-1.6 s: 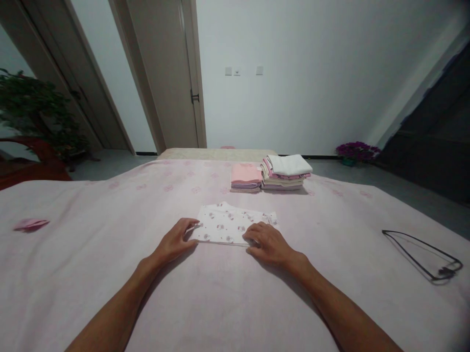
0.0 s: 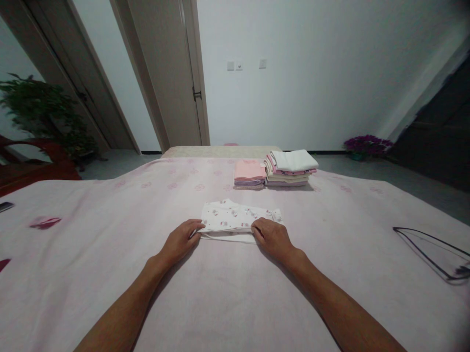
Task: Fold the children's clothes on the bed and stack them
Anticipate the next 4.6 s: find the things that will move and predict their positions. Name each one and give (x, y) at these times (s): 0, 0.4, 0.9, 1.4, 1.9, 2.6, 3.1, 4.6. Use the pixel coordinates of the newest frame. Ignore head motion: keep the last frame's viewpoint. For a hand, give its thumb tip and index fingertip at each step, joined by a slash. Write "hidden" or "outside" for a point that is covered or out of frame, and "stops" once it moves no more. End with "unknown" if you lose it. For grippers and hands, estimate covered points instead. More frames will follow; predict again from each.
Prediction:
white patterned pants: (235, 219) (236, 219) (236, 220) (236, 221) (236, 221) (239, 221) (238, 222) (257, 217)
left hand: (197, 234)/(205, 227) (196, 236)/(207, 227) (201, 231)/(208, 228) (201, 234)/(210, 225) (200, 236)/(211, 229) (217, 231)/(221, 225) (215, 226)/(214, 213) (246, 213)/(251, 207)
right hand: (255, 228)/(255, 231) (255, 228)/(255, 231) (256, 235)/(255, 236) (262, 235)/(253, 234) (273, 233)/(258, 228) (265, 228)/(257, 215) (258, 228)/(261, 213) (269, 221)/(265, 205)

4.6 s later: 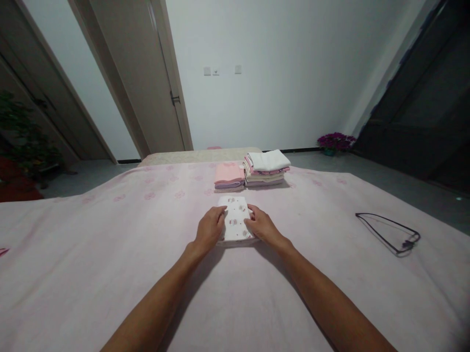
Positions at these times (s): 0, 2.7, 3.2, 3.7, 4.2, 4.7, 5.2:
white patterned pants: (235, 219) (223, 152) (227, 166) stops
left hand: (223, 216)/(229, 209) (193, 223)/(196, 217) (194, 223)/(196, 217) (194, 222)/(197, 216) (194, 223)/(198, 217) stops
right hand: (247, 221)/(243, 206) (233, 156)/(233, 152) (235, 164)/(235, 160) unknown

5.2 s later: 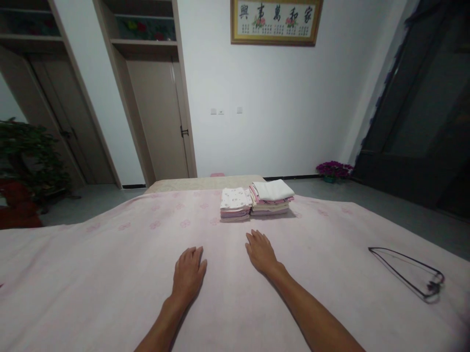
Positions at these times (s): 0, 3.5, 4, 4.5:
white patterned pants: (235, 198) (227, 205) (218, 231) (202, 241)
pink pants: (235, 210) (207, 214) (224, 219) (224, 219)
purple pants: (235, 215) (214, 233) (220, 260) (220, 260)
striped pants: (235, 220) (213, 241) (221, 267) (221, 267)
left hand: (202, 260)/(202, 249) (187, 248)/(190, 241) (180, 248)/(182, 240) (152, 246)/(161, 239)
right hand: (249, 245)/(248, 236) (240, 217)/(240, 218) (241, 225)/(240, 222) (235, 223)/(236, 222)

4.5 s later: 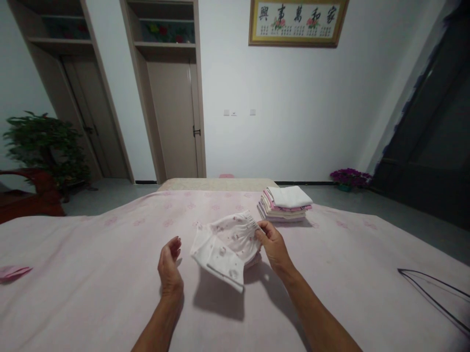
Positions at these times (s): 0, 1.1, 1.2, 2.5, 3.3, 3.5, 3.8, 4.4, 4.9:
white patterned pants: (226, 249) (235, 265) (235, 265) (106, 298) (133, 281) stops
pink pants: (253, 260) (253, 260) (253, 260) (235, 242) (228, 244) (239, 245) (211, 248) (132, 257) (132, 257)
purple pants: (236, 268) (236, 268) (236, 268) (236, 268) (236, 268) (236, 268) (237, 246) (235, 245) (229, 247)
left hand: (168, 246)/(176, 240) (240, 258)/(242, 264) (239, 258)/(241, 264) (118, 217)/(113, 219) (245, 260)/(244, 249) (229, 243)/(233, 245) unknown
right hand: (254, 230)/(254, 230) (234, 251)/(235, 235) (234, 252)/(234, 235) (242, 250)/(237, 249) (247, 240)/(244, 231) (246, 237)/(242, 228) (251, 246)/(247, 234) (243, 264)/(230, 253) (256, 246)/(253, 236)

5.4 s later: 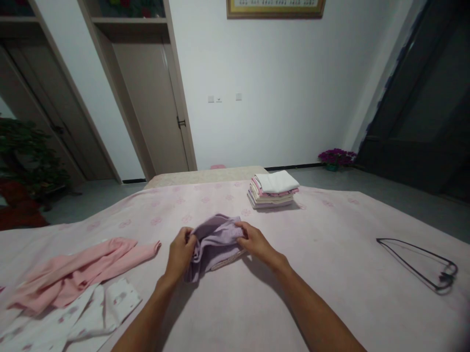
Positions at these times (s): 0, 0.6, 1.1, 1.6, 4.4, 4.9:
purple pants: (215, 242) (213, 244) (150, 257) (50, 277) stops
striped pants: (228, 261) (228, 261) (226, 242) (214, 243) hidden hidden
white shirt with pink trim: (277, 182) (277, 182) (277, 182) (277, 182) (260, 176) (238, 226)
pink and cream shirt: (275, 194) (275, 194) (275, 194) (275, 194) (255, 183) (234, 243)
cream patterned shirt with purple collar: hidden hidden hidden hidden (256, 194) (234, 253)
left hand: (192, 236)/(195, 236) (190, 247)/(200, 234) unknown
right hand: (241, 240)/(234, 225) (237, 224)/(236, 211) (246, 239)/(242, 227) (226, 246)/(219, 232) (268, 192)/(266, 184) (239, 230)/(235, 218)

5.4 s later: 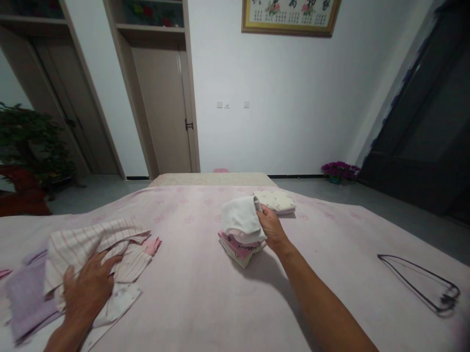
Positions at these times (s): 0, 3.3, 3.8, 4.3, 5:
white shirt with pink trim: (242, 216) (137, 230) stops
pink and cream shirt: (241, 243) (202, 278) (141, 266) (77, 252) (71, 257)
cream patterned shirt with purple collar: (242, 256) (242, 256) (249, 235) (244, 233) (232, 266)
right hand: (250, 212)/(246, 211) (258, 235)/(252, 230) (240, 254)/(241, 249) (256, 221)/(248, 223) (241, 261)/(234, 259)

